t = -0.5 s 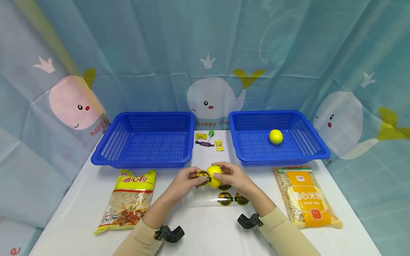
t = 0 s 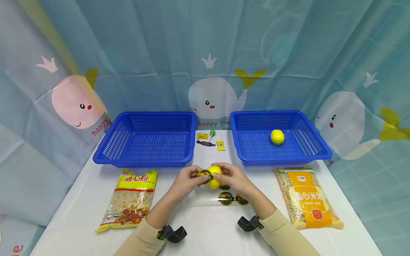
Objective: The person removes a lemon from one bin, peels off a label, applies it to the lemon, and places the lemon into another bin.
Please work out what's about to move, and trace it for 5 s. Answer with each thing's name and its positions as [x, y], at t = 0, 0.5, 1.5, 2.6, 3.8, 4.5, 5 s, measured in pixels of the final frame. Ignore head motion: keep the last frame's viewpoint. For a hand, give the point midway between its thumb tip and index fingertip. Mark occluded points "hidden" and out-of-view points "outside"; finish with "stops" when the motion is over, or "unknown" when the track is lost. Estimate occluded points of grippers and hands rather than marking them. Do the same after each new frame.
round black and gold sticker label: [205, 177] [209, 177] [214, 176] [216, 174] stops

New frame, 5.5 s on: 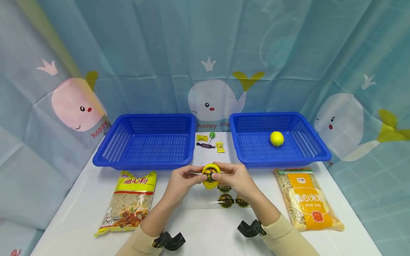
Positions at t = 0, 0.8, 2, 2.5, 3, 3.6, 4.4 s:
yellow lemon: [211, 176] [213, 176] [215, 177] [216, 176] [224, 170] [241, 156] [257, 150]
round black and gold sticker label: [211, 175] [212, 173] [215, 174] [216, 172] [225, 167] [243, 152] hidden
left hand: [201, 175] [201, 172] [208, 173] [210, 171] [219, 166] [237, 151] [237, 146]
right hand: [208, 170] [213, 166] [274, 146] [313, 143] [322, 149] [320, 152] [320, 152]

